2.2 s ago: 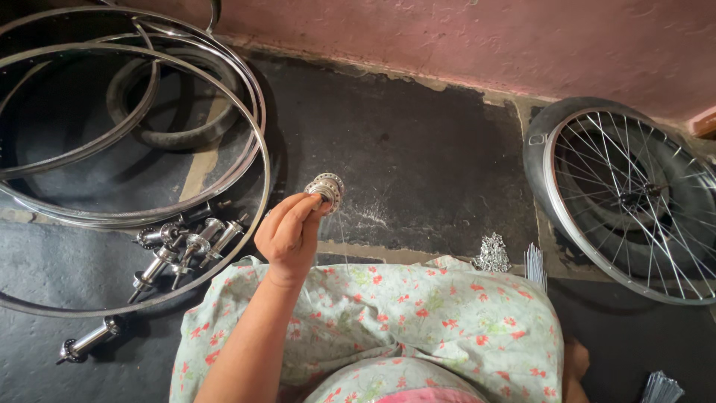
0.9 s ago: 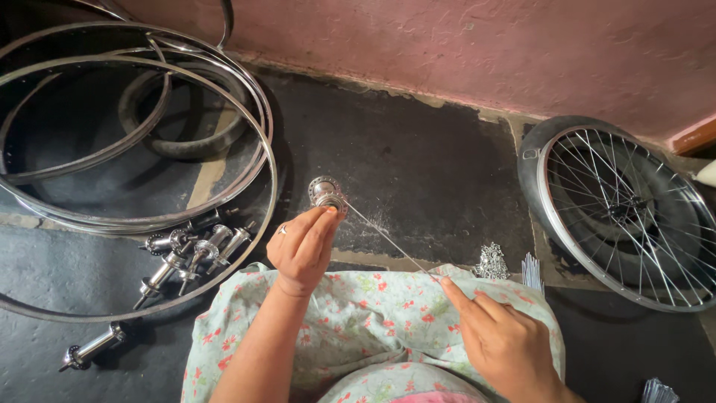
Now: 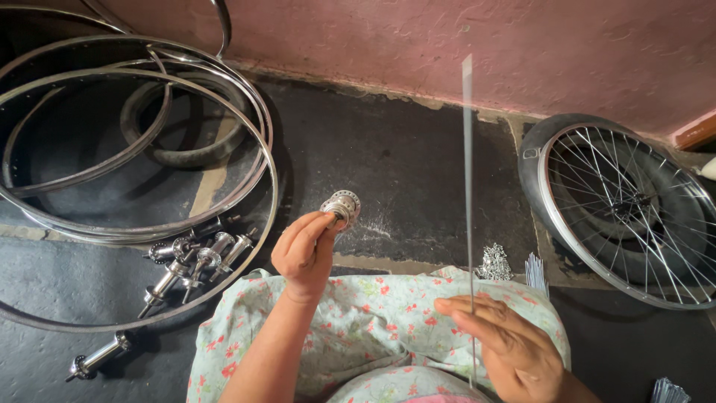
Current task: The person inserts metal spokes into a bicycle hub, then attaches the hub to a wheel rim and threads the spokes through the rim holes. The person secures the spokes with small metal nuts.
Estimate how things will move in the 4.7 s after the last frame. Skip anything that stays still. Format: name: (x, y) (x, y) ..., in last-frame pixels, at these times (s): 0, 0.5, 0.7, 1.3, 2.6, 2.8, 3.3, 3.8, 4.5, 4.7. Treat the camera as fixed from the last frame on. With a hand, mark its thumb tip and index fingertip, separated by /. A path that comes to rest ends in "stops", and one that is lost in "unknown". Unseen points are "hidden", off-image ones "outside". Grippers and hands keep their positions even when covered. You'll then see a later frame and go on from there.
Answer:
silver bicycle hub: (341, 209) (339, 209) (342, 207) (355, 216) (334, 210) (330, 207) (315, 201) (313, 199) (335, 207) (335, 207)
thin metal spoke: (470, 218) (410, 285) (404, 283) (370, 220) hidden hidden hidden hidden hidden hidden
thin metal spoke: hidden hidden hidden hidden (572, 298) (533, 242) (391, 249) (381, 273) (361, 226) (353, 219)
left hand: (335, 221)/(328, 216) (343, 225)/(339, 221) (349, 226)/(342, 223) (364, 237)/(362, 232) (325, 216)/(324, 210) (321, 214)/(318, 209) (314, 209)/(311, 207) (318, 209)/(312, 207) (343, 226)/(350, 221) (344, 224)/(346, 220)
right hand: (486, 335)/(463, 312) (467, 357)/(460, 352) (460, 357)/(452, 355) (393, 277)/(388, 239) (576, 328)/(579, 332) (556, 289)/(558, 281) (474, 354)/(457, 320) (451, 365)/(439, 343) (388, 306)/(385, 277) (424, 270)/(432, 231)

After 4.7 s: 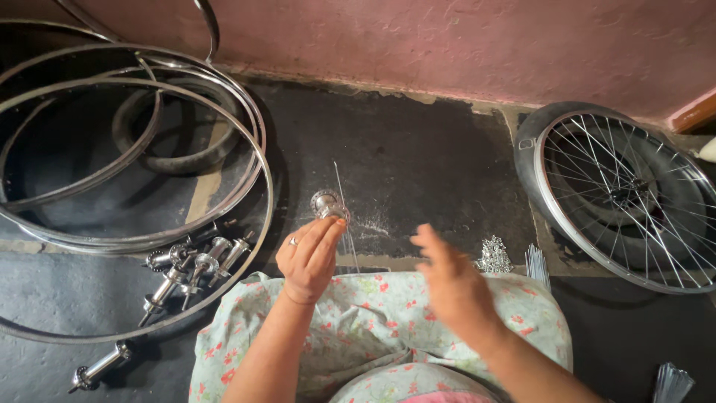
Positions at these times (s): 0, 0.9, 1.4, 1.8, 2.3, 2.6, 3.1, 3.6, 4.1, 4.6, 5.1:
silver bicycle hub: (328, 207) (326, 209) (323, 208) (321, 207) (319, 204) (321, 205) (324, 206) (332, 210) (332, 213) (356, 226) (379, 222)
thin metal spoke: hidden hidden (542, 214) (440, 270) (389, 272) (381, 274) (380, 278) (340, 199) hidden hidden hidden
left hand: (338, 224)/(340, 220) (326, 220)/(328, 216) (322, 215)/(319, 212) (322, 221)/(322, 218) (322, 223)/(323, 221) (327, 225)/(329, 222) (335, 227)/(337, 226) (345, 232)/(345, 229) (316, 217)/(312, 210) (343, 231)/(341, 223) (361, 237)/(352, 221)
right hand: (421, 266)/(427, 227) (554, 340)/(566, 334) (548, 263)/(549, 252) (455, 312)/(447, 287) (442, 352)/(437, 350) (428, 343)/(428, 345) (418, 345)/(414, 342) (380, 270)/(390, 224) (391, 284)/(389, 246) (381, 241)/(381, 208) (404, 217)/(386, 208)

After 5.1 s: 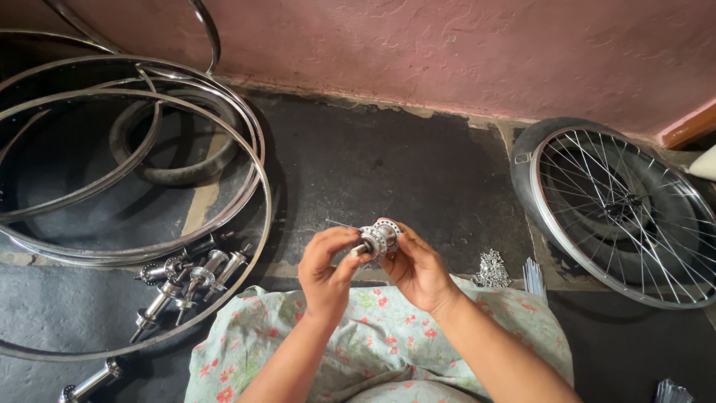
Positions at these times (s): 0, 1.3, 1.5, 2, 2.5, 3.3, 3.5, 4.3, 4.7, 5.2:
silver bicycle hub: (379, 237) (367, 236) (360, 236) (354, 238) (353, 238) (378, 247) (416, 226) (507, 232) (494, 231) (520, 235)
thin metal spoke: hidden hidden hidden hidden (454, 236) (440, 140) (542, 135) (577, 212) (566, 208) (622, 201)
silver wheel rim: (119, 223) (119, 223) (119, 223) (119, 223) (119, 223) (119, 223) (119, 223) (108, 220) (114, 224) (93, 193)
left hand: (362, 252)/(352, 237) (354, 243)/(350, 235) (354, 244)/(348, 236) (346, 243)/(342, 233) (361, 245)/(354, 242) (392, 272)/(391, 264) (350, 275)/(346, 252) (39, 318)/(32, 350) (24, 323)/(39, 333) outside
right hand: (404, 233)/(386, 223) (393, 252)/(404, 225) (360, 267)/(365, 261) (363, 256)/(363, 249) (399, 244)/(399, 246) (399, 228)/(389, 229) (435, 216)/(433, 213) (547, 222)/(542, 225) (533, 223)/(524, 230) (558, 226)/(553, 226)

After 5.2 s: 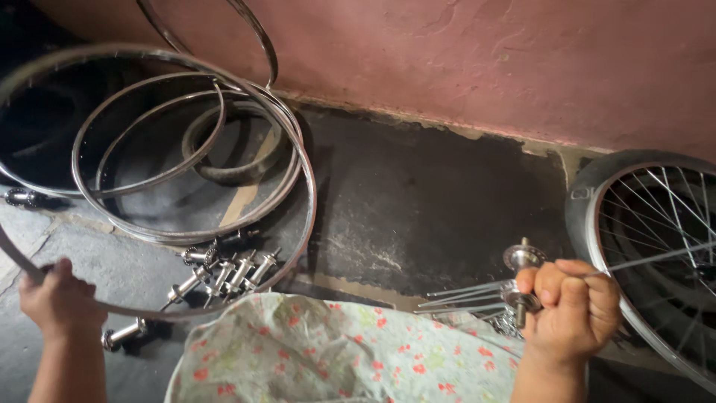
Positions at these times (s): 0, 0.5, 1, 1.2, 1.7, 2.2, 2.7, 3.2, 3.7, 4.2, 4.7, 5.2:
silver bicycle hub: (521, 279) (556, 294) (565, 283) (568, 278) (554, 276) (504, 264) (521, 273) (520, 276) (526, 270) (528, 269) (525, 273) (517, 280)
thin metal spoke: (654, 259) outside outside outside outside (526, 189) (480, 190) (460, 200) (486, 196) (484, 188) (477, 197) (481, 204)
silver wheel rim: (145, 181) (281, 153) (411, 195) (451, 213) (522, 253) (564, 304) (390, 249) (403, 305) (484, 274) (442, 241) (445, 241) (448, 242)
left hand: (65, 258)/(52, 259) (235, 221)/(213, 228) (338, 232)/(315, 232) (369, 275)/(345, 267) (397, 369)/(364, 301) (454, 303)/(443, 223) (407, 359)/(387, 330) (399, 252)/(341, 144) (421, 346)/(397, 278) (410, 329)/(387, 294) (391, 314)/(401, 288) (394, 321)/(404, 296)
right hand: (570, 276)/(560, 274) (598, 290)/(585, 280) (618, 281)/(602, 269) (624, 274)/(607, 263) (601, 268)/(598, 246) (513, 238)/(506, 225) (497, 244)/(493, 224) (488, 249)/(484, 231) (499, 241)/(498, 221) (499, 239)/(499, 219) (490, 242)/(489, 221) (489, 247)/(487, 226)

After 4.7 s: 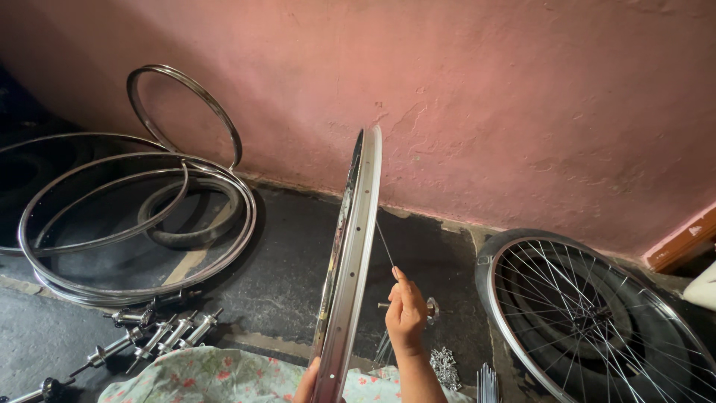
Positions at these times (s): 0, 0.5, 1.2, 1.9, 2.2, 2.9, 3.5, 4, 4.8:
silver bicycle hub: (425, 309) (418, 313) (358, 331) (347, 292) (341, 271) hidden hidden (303, 267) (296, 266)
thin metal spoke: (387, 249) (388, 252) (357, 265) (337, 240) (326, 226) (321, 251) (319, 249) (335, 266) (333, 267)
silver wheel rim: (349, 266) (353, 269) (327, 275) (325, 238) (324, 243) (326, 226) (322, 219) (333, 223) (329, 215)
small metal spoke nut: hidden hidden hidden hidden hidden hidden hidden (333, 242) (312, 242)
left hand: (318, 355)/(329, 332) (321, 363)/(332, 341) (365, 240)/(364, 221) (333, 291)/(333, 270) (332, 273)/(331, 256) (328, 285)/(327, 268) (328, 279)/(322, 266) (338, 294)/(341, 266) (338, 296)/(345, 260)
right hand: (400, 286)/(396, 267) (397, 287)/(392, 269) (358, 297)/(350, 283) (330, 294)/(320, 274) (412, 282)/(412, 266) (437, 338)/(435, 339) (426, 307)/(427, 307) (342, 248)/(340, 235) (332, 250)/(316, 233)

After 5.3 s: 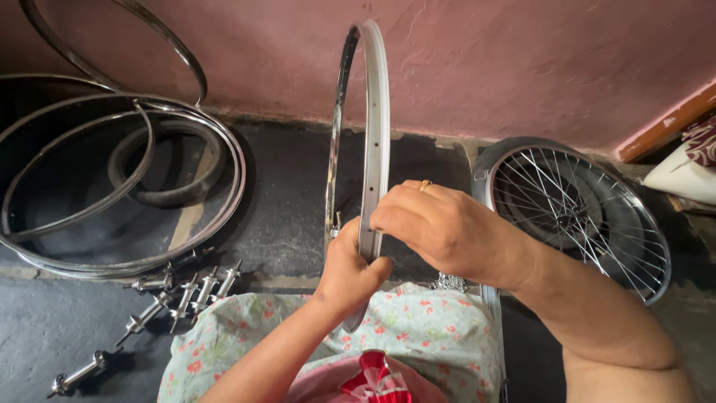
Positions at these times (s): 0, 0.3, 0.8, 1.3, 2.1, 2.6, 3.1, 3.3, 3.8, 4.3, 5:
silver bicycle hub: (335, 232) (333, 233) (333, 236) (331, 235) (327, 236) (328, 238) (336, 255) (331, 247) (324, 236) (327, 226) (322, 228)
thin metal spoke: hidden hidden hidden hidden hidden hidden (309, 174) (303, 163) (295, 167) (302, 167) (305, 157)
silver wheel rim: (361, 174) (361, 176) (361, 178) (362, 173) (362, 166) (370, 169) (329, 171) (324, 173) (317, 169) (321, 167) (324, 162)
small metal spoke nut: (375, 229) (378, 231) hidden hidden hidden hidden (301, 157) (293, 145) (285, 152) (296, 155) (301, 145)
left hand: (383, 258)/(380, 232) (382, 258)/(381, 227) (380, 260)/(379, 233) (382, 260)/(382, 232) (380, 258)/(381, 235) (382, 263)/(383, 241) (328, 226)/(326, 209) (320, 215)/(319, 202) (315, 214)/(313, 204) (320, 213)/(321, 201) (322, 201)/(320, 191)
right hand: (391, 235)/(382, 223) (393, 236)/(384, 225) (396, 242)/(388, 230) (391, 247)/(400, 238) (393, 253)/(398, 242) (372, 246)/(403, 241) (387, 220)/(393, 218) (341, 237)/(341, 232) (322, 225)/(326, 222) (324, 218)/(328, 214) (319, 213)/(322, 211)

